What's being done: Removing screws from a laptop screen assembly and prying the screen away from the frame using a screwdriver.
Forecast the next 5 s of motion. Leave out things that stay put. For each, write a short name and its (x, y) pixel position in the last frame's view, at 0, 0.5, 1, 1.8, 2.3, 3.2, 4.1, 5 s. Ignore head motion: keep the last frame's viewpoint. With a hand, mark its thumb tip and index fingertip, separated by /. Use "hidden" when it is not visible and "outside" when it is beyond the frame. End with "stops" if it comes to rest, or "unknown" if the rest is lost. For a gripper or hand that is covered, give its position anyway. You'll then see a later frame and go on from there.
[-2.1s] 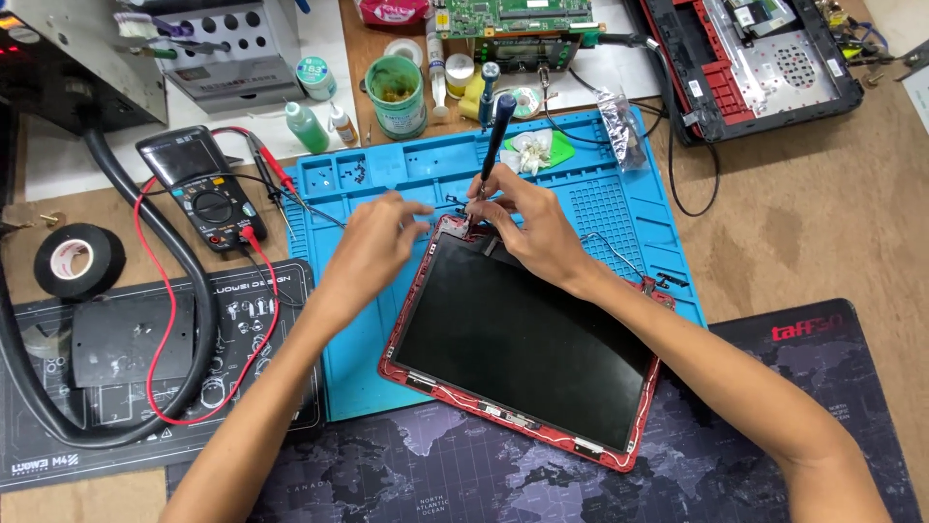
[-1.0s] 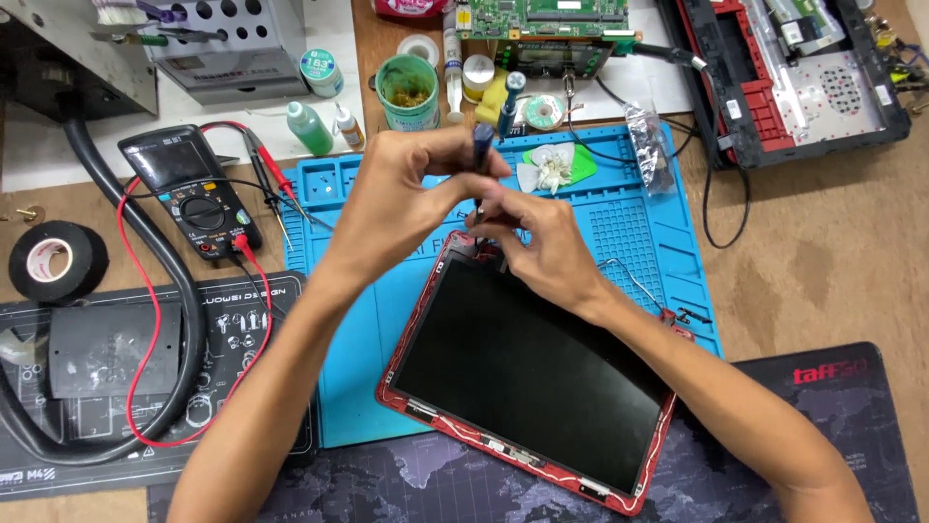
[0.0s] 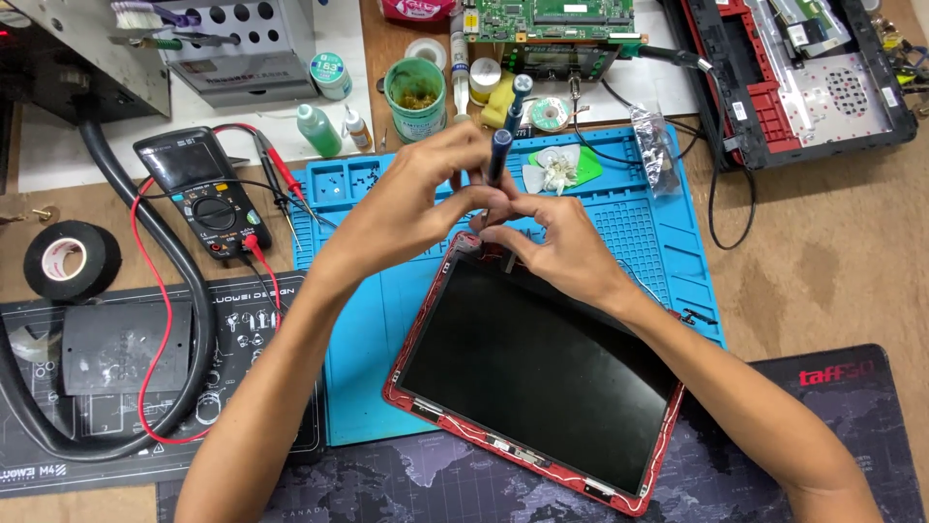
red-framed laptop screen assembly: (537, 372) (537, 372) (537, 372) (537, 372) (537, 372) (516, 350) (396, 330) (401, 314)
long dark blue-handled screwdriver: (493, 177) (563, 148) (625, 127) (669, 105) (627, 98) (552, 116) (502, 181) (524, 188)
left hand: (509, 192)/(485, 200) (482, 251)/(484, 178) (497, 214)/(501, 197) (460, 173)/(461, 155) (493, 167)/(479, 181) (445, 212)/(453, 205) (191, 317)/(194, 311) (230, 348)/(232, 349)
right hand: (481, 232)/(478, 230) (499, 208)/(493, 197) (530, 174)/(525, 163) (558, 152)/(555, 142) (553, 172)/(544, 162) (578, 199)/(557, 212) (527, 247)/(515, 259) (539, 215)/(524, 226)

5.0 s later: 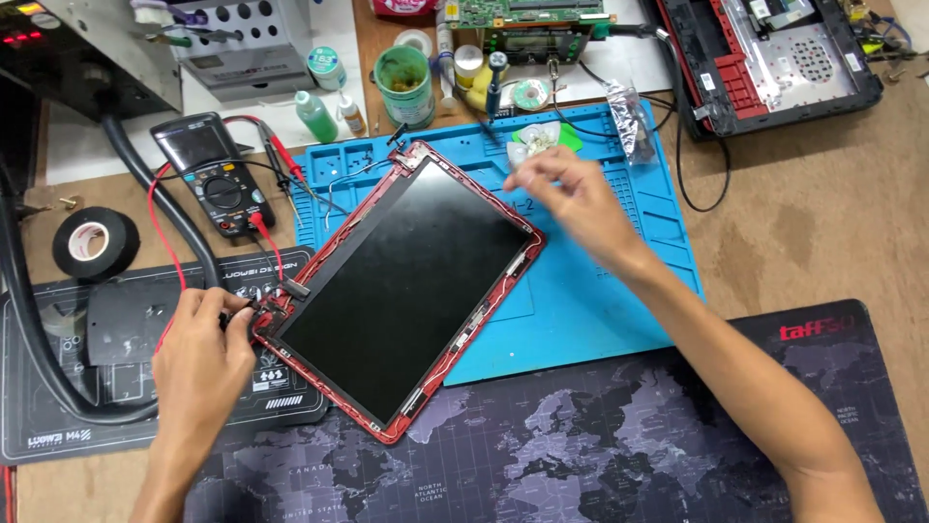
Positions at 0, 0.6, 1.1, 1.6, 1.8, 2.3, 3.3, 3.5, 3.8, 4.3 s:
long dark blue-handled screwdriver: (504, 153) (577, 144) (572, 148) (559, 162) (562, 164) (558, 158) (549, 165) (550, 157) (555, 162) (627, 127)
left hand: (240, 316)/(242, 318) (465, 196)/(473, 191) (569, 164)/(588, 119) (566, 174)/(590, 168) (573, 172)/(575, 170) (560, 170)/(592, 155) (583, 202)/(554, 167) (567, 175)/(574, 167) (567, 214)/(547, 163) (528, 215)/(531, 212)
right hand: (518, 177)/(507, 190) (544, 199)/(543, 192) (543, 202)/(544, 198) (536, 207)/(540, 206) (538, 207)/(536, 206) (531, 210)/(532, 208) (529, 212)/(538, 210) (535, 209)/(532, 205) (539, 202)/(539, 207) (556, 178)/(554, 172)

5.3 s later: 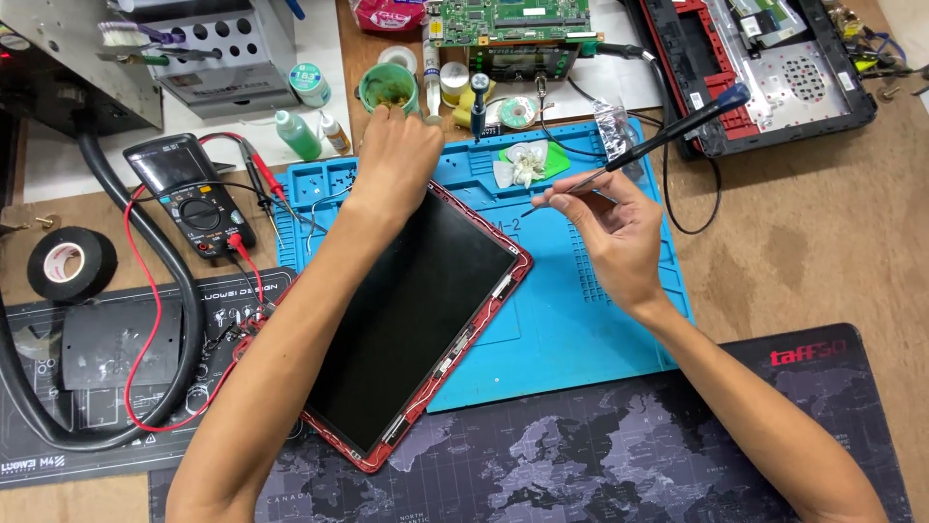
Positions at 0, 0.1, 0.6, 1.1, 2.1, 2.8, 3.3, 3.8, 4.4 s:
red-framed laptop screen assembly: (389, 317) (389, 317) (389, 317) (383, 316) (430, 324) (461, 347) (509, 330) (525, 338) (526, 347)
long dark blue-handled screwdriver: (634, 153) (635, 152) (527, 148) (402, 183) (524, 189) (659, 185) (629, 187) (622, 153) (585, 103)
left hand: (416, 150)/(423, 147) (414, 153)/(422, 146) (354, 221)/(342, 225) (279, 348)/(247, 318) (285, 310)/(295, 281) (440, 187)/(450, 203) (518, 188)/(521, 198) (540, 197)/(541, 202) (478, 206)/(487, 200)
right hand: (549, 194)/(547, 186) (548, 195)/(547, 185) (525, 217)/(511, 216) (440, 219)/(441, 220) (541, 247)/(539, 255) (655, 257)/(637, 260) (625, 250)/(607, 263) (577, 212)/(575, 193) (536, 158)/(541, 139)

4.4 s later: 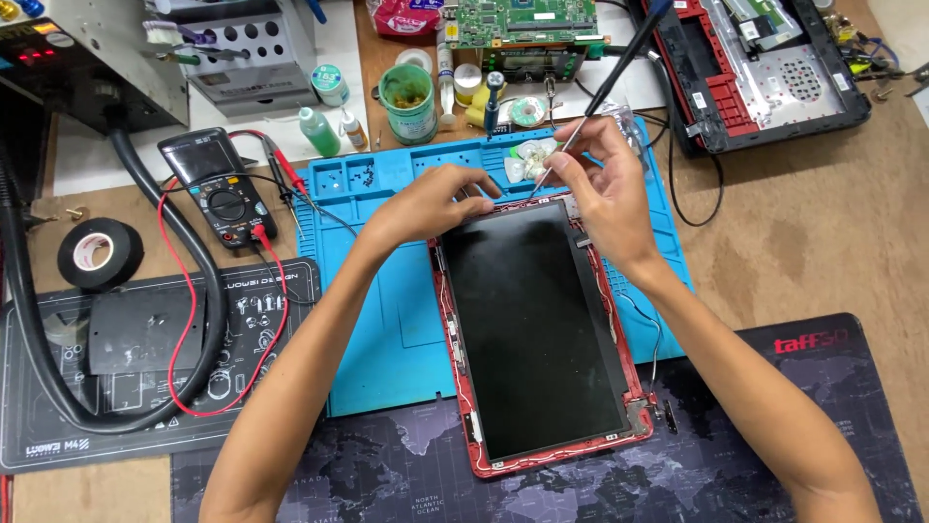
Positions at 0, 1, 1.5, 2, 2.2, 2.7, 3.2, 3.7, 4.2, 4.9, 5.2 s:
long dark blue-handled screwdriver: (598, 99) (590, 119) (578, 137) (579, 134) (572, 128) (570, 136) (571, 130) (592, 120) (641, 102) (624, 109) (631, 110)
left hand: (493, 200)/(501, 195) (558, 127)/(568, 113) (586, 133)/(620, 108) (601, 138)/(570, 131) (605, 139)/(610, 104) (594, 152)/(562, 137) (593, 144)/(561, 136) (531, 209)/(535, 184) (451, 163)/(452, 165) (428, 167)/(424, 153) (417, 167)/(419, 163)
right hand: (552, 151)/(556, 133) (562, 165)/(565, 159) (550, 182)/(561, 175) (544, 182)/(551, 165) (548, 176)/(545, 162) (543, 183)/(569, 176) (542, 184)/(562, 175) (558, 170)/(558, 163) (575, 148)/(572, 139) (566, 156)/(563, 145) (570, 155)/(567, 145)

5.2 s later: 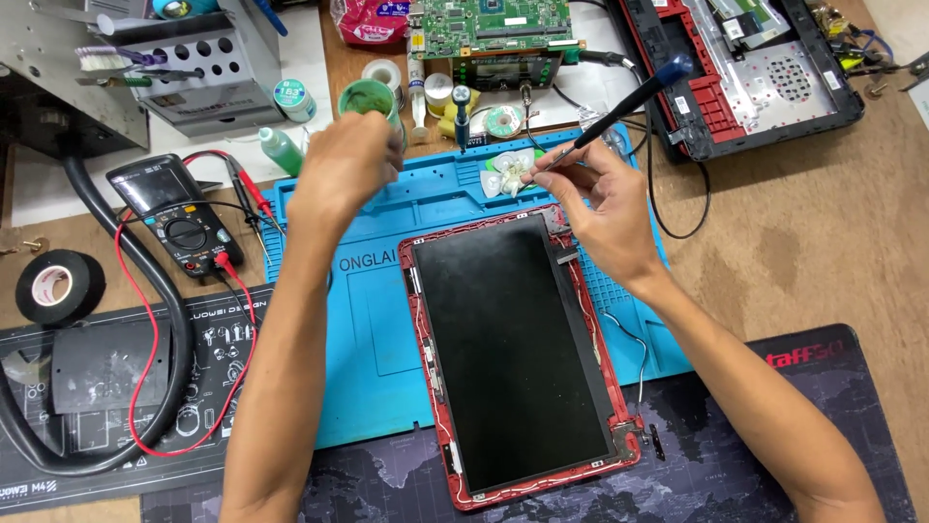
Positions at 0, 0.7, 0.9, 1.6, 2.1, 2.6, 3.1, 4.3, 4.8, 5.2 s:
red-framed laptop screen assembly: (515, 356) (515, 356) (515, 356) (513, 350) (477, 334) (405, 314) (352, 351) (350, 374) stops
long dark blue-handled screwdriver: (601, 123) (613, 115) (580, 161) (581, 201) (654, 247) (567, 174) (407, 149) (393, 147) (363, 159) (339, 166)
left hand: (390, 182)/(391, 177) (384, 171)/(376, 157) (448, 224)/(441, 211) (520, 240)/(494, 218) (433, 188)/(431, 213) (259, 245)/(272, 264) (214, 361)/(221, 368) (277, 216)/(274, 238) (320, 160)/(344, 118) (306, 158)/(339, 129)
right hand: (539, 172)/(536, 161) (545, 179)/(541, 168) (568, 230)/(563, 229) (563, 253)/(564, 254) (644, 316)/(636, 314) (549, 237)/(547, 235) (396, 218)/(401, 210) (380, 210)/(387, 201) (358, 210)/(370, 207) (358, 216)/(368, 211)

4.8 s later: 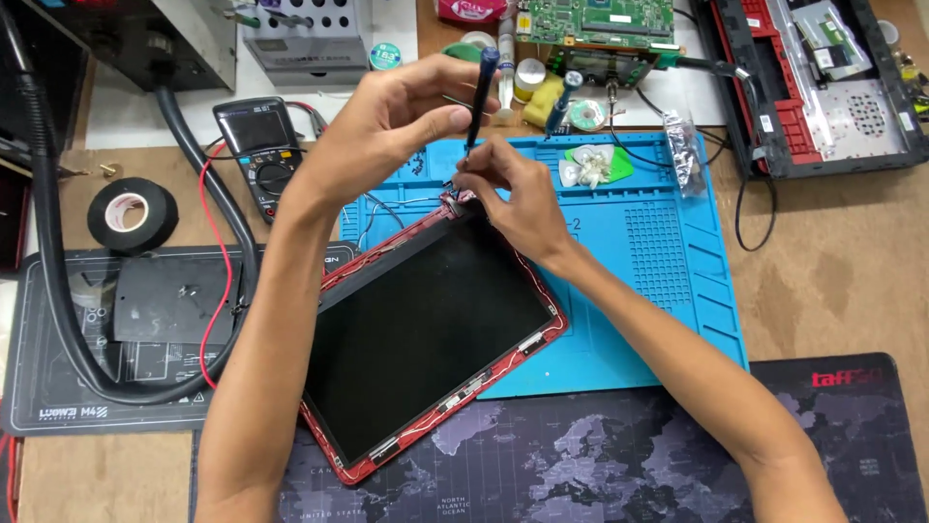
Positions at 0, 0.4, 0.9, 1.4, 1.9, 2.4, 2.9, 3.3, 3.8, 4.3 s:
long dark blue-handled screwdriver: (473, 128) (463, 129) (460, 138) (464, 130) (458, 128) (472, 129) (474, 139) (500, 108) (613, 77) (701, 94)
left hand: (471, 117)/(494, 80) (460, 113)/(488, 90) (459, 130)/(502, 103) (470, 141)/(444, 130) (468, 129)/(492, 114) (485, 146)/(463, 128) (482, 148)/(459, 139) (443, 181)/(445, 153) (476, 176)/(474, 177) (521, 146)/(519, 151)
right hand: (457, 178)/(470, 176) (454, 183)/(467, 180) (445, 186)/(461, 181) (442, 197)/(466, 182) (449, 183)/(450, 179) (453, 185)/(448, 168) (452, 187)/(445, 168) (463, 171)/(454, 160) (528, 141)/(523, 122) (615, 144)/(608, 130)

